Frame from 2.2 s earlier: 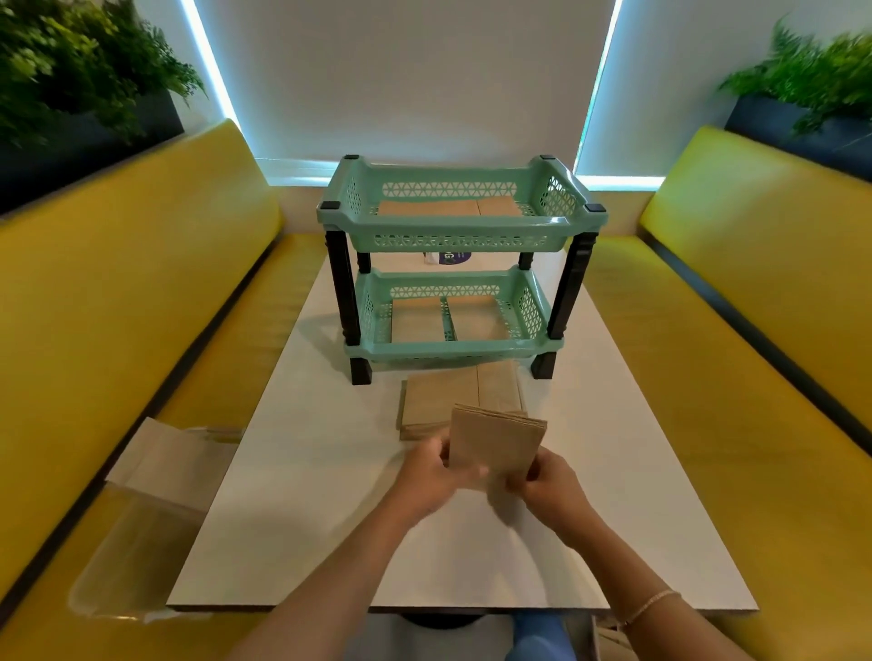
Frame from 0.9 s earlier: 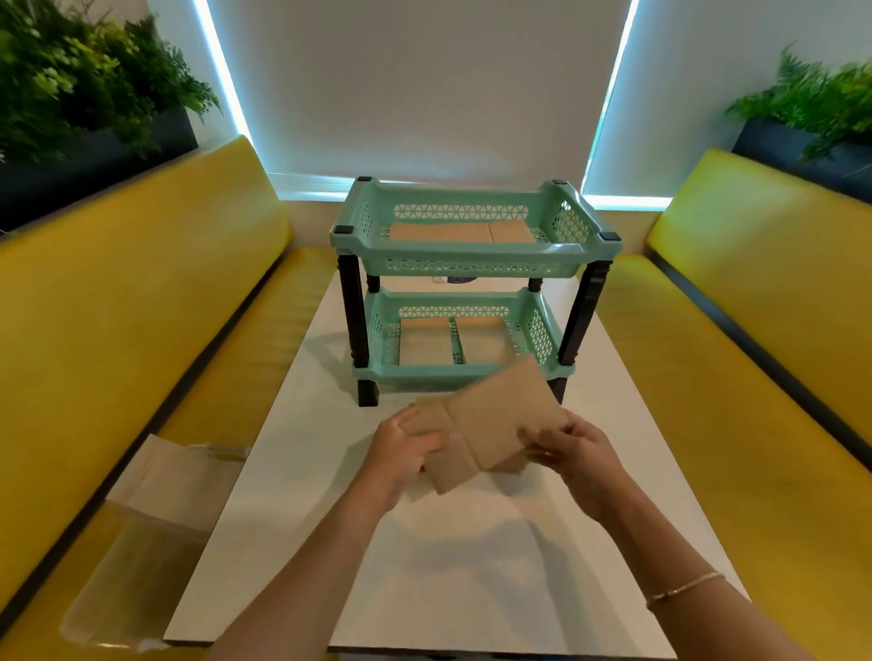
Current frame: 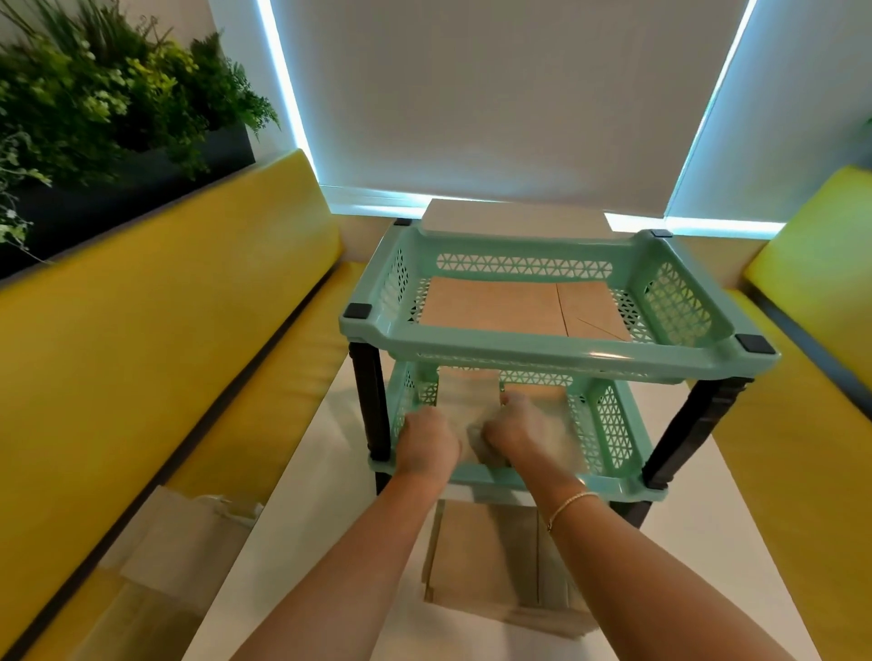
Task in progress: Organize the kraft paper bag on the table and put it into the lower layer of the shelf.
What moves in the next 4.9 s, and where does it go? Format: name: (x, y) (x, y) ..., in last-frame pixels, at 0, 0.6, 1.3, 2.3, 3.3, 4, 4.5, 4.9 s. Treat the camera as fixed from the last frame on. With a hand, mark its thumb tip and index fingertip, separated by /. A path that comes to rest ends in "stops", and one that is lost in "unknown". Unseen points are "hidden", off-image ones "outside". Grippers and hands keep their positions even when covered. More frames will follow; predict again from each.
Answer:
bundle of kraft paper bags: (501, 552) (501, 552) (526, 562) (514, 551) outside outside outside outside
left hand: (438, 434)/(437, 433) (433, 435)/(431, 433) (498, 562)/(499, 533) (502, 565)/(446, 488) outside/(472, 642) outside/(502, 630) outside/(478, 635) outside/(494, 645)
right hand: (496, 421)/(501, 400) (489, 432)/(484, 434) (588, 560)/(590, 538) (560, 589)/(556, 536) outside outside outside outside/(611, 625)

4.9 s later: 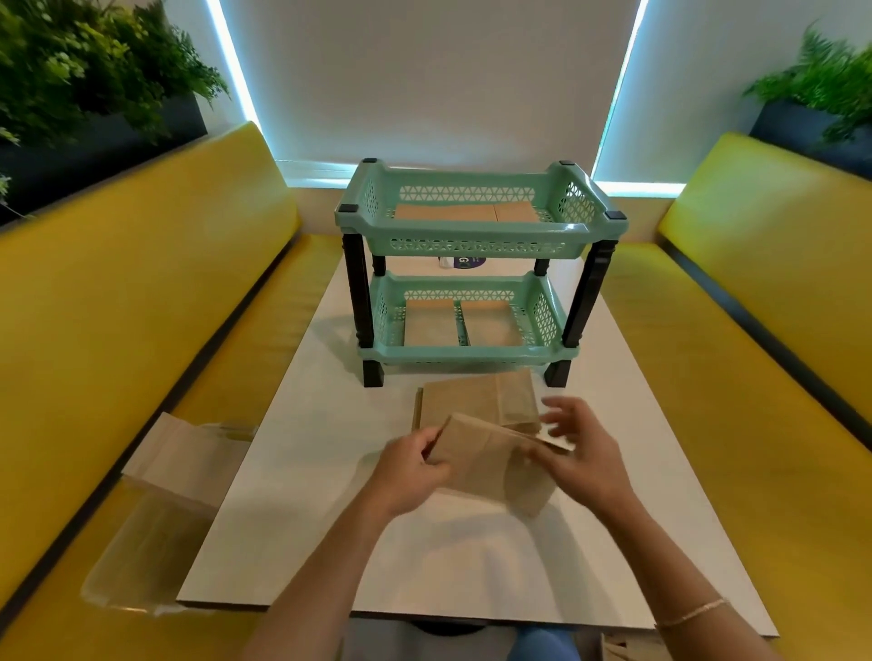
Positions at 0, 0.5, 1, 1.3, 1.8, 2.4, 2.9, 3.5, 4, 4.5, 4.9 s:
bundle of kraft paper bags: (493, 462) (493, 404) (481, 356) (481, 318) (493, 326) stops
bundle of kraft paper bags: (477, 397) (477, 397) (477, 397) (477, 397) (477, 397) (477, 397) (477, 397) (479, 381) (474, 391) (475, 459) (473, 439)
left hand: (451, 462)/(462, 438) (474, 395)/(467, 364) (449, 352)/(460, 341) (439, 296)/(421, 282) (487, 327)/(472, 327) (491, 324)/(470, 312) (465, 387)/(466, 376) (475, 425)/(466, 408) (455, 401)/(397, 368) (449, 469)/(437, 440) (451, 425)/(444, 416)
right hand: (521, 446)/(536, 403) (508, 349)/(490, 340) (506, 314)/(484, 288) (506, 296)/(495, 297) (515, 320)/(511, 326) (511, 323)/(515, 322) (526, 369)/(529, 365) (515, 398)/(519, 389) (528, 416)/(521, 399) (517, 471)/(513, 443) (524, 464)/(513, 451)

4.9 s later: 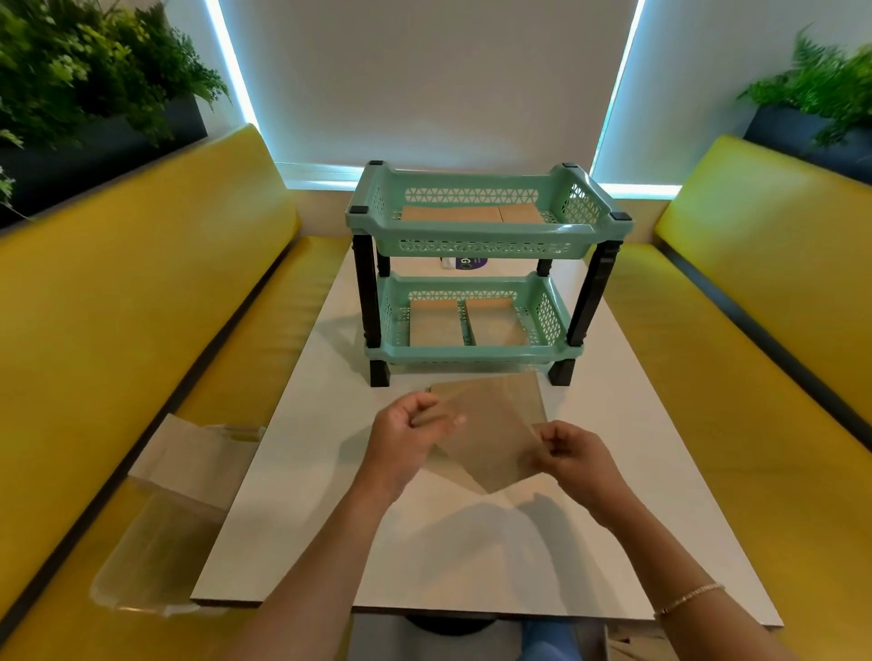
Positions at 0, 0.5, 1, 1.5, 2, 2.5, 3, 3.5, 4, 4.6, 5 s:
bundle of kraft paper bags: (488, 435) (499, 442) (501, 435) (498, 426) (456, 319) (436, 318) stops
bundle of kraft paper bags: (519, 391) (519, 391) (519, 391) (519, 391) (519, 391) (519, 391) (519, 391) (519, 391) (484, 315) (494, 320) (521, 394)
left hand: (462, 422)/(455, 414) (471, 453)/(466, 435) (453, 430)/(461, 417) (454, 426)/(457, 413) (439, 339)/(432, 341) (418, 335)/(415, 341) (416, 331)/(412, 323) (464, 392)/(465, 383) (470, 415)/(462, 406) (469, 415)/(445, 389) (466, 446)/(453, 412)
right hand: (533, 461)/(522, 448) (518, 465)/(512, 441) (538, 448)/(548, 428) (525, 450)/(525, 429) (483, 346)/(474, 343) (459, 326)/(457, 330) (459, 328)/(460, 329) (525, 376)/(535, 364) (513, 400)/(519, 375) (515, 397)/(525, 360) (554, 465)/(547, 444)

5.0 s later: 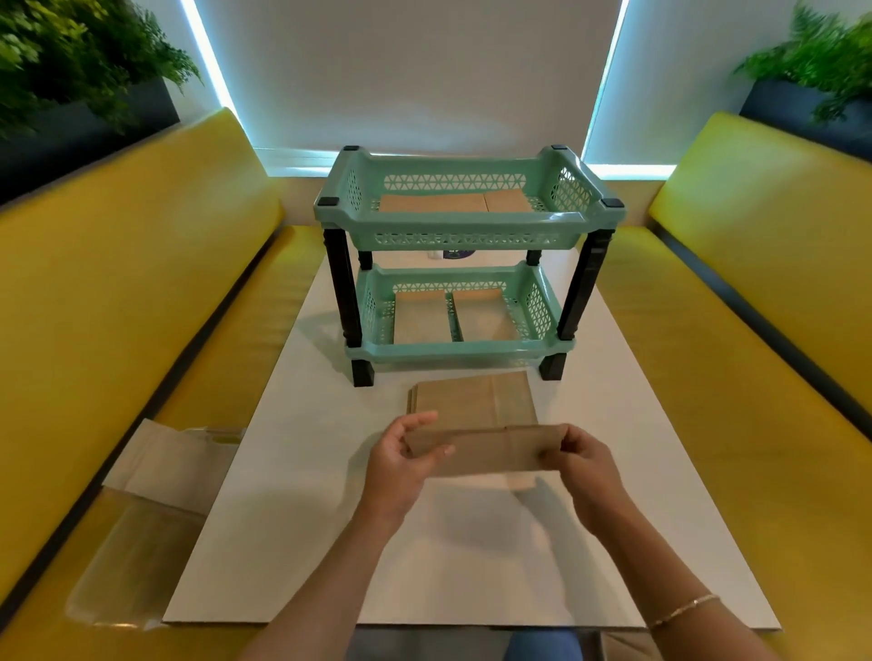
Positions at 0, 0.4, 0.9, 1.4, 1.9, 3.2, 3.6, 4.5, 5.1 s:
bundle of kraft paper bags: (485, 450) (488, 474) (487, 445) (501, 444) (482, 466) (487, 308) stops
left hand: (452, 452)/(437, 417) (461, 486)/(449, 454) (475, 428)/(470, 416) (457, 464)/(464, 442) (444, 460)/(437, 439) (476, 322)/(471, 322) (474, 329)/(471, 329) (473, 326)/(470, 323) (477, 324)/(469, 316)
right hand: (544, 469)/(536, 448) (528, 484)/(520, 458) (512, 476)/(505, 459) (520, 451)/(525, 426) (516, 477)/(513, 456) (515, 305)/(509, 302) (507, 316)/(509, 318) (508, 321)/(509, 324) (514, 313)/(518, 309)

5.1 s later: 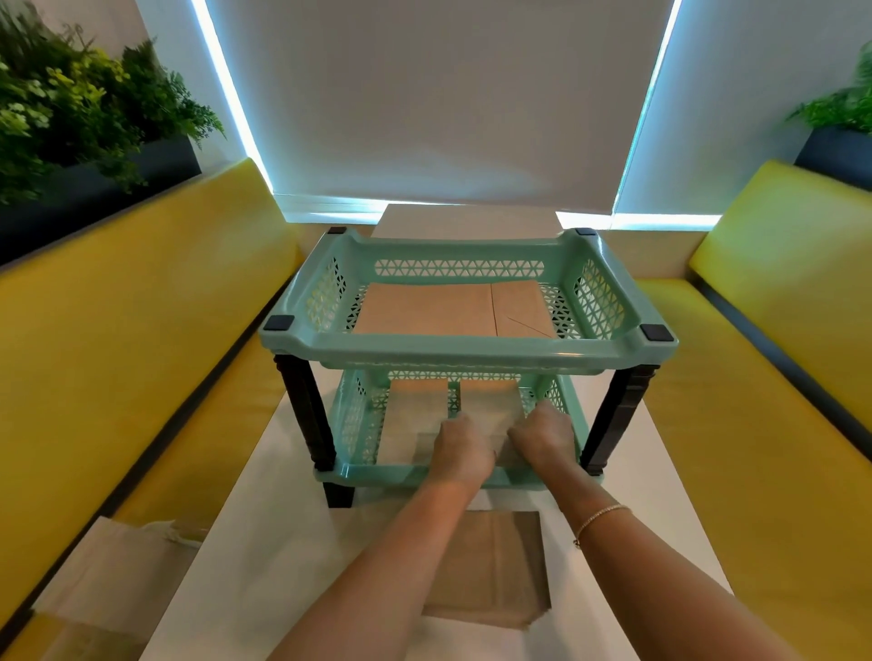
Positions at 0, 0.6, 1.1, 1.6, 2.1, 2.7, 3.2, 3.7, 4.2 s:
bundle of kraft paper bags: (486, 563) (486, 563) (457, 560) (456, 628) outside outside (476, 644) (417, 422) (413, 412)
left hand: (478, 442)/(470, 427) (444, 575)/(437, 548) (429, 600)/(432, 566) (413, 624)/(386, 554) outside/(416, 656) outside/(451, 643) (427, 657)/(424, 637) (382, 447)/(380, 433) (384, 440)/(383, 430)
right hand: (526, 425)/(533, 417) (514, 566)/(534, 562) (506, 588)/(505, 548) (539, 659)/(519, 626) outside outside outside (421, 476)/(445, 427) (429, 436)/(432, 434)

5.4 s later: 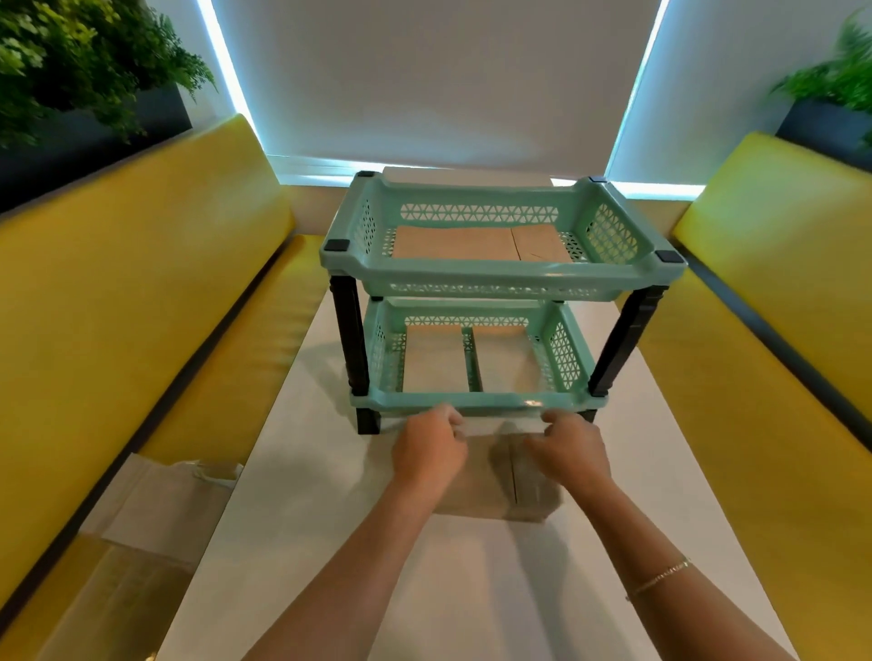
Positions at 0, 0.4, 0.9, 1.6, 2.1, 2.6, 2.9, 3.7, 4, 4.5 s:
bundle of kraft paper bags: (490, 474) (492, 479) (484, 465) (507, 552) (504, 570) (504, 546) (514, 557) (514, 479) (515, 398) (512, 344)
left hand: (458, 422)/(457, 410) (453, 478)/(447, 459) (457, 477)/(445, 449) (488, 556)/(460, 509) (468, 559)/(456, 516) (499, 561)/(483, 518) (459, 560)/(472, 523) (468, 485)/(453, 465) (484, 424)/(479, 415) (494, 374)/(487, 370)
right hand: (530, 433)/(540, 416) (534, 486)/(543, 484) (514, 478)/(512, 460) (537, 565)/(536, 540) (551, 558)/(558, 546) (514, 571)/(504, 556) (536, 549)/(550, 526) (522, 511)/(523, 501) (532, 424)/(523, 409) (540, 351)/(537, 341)

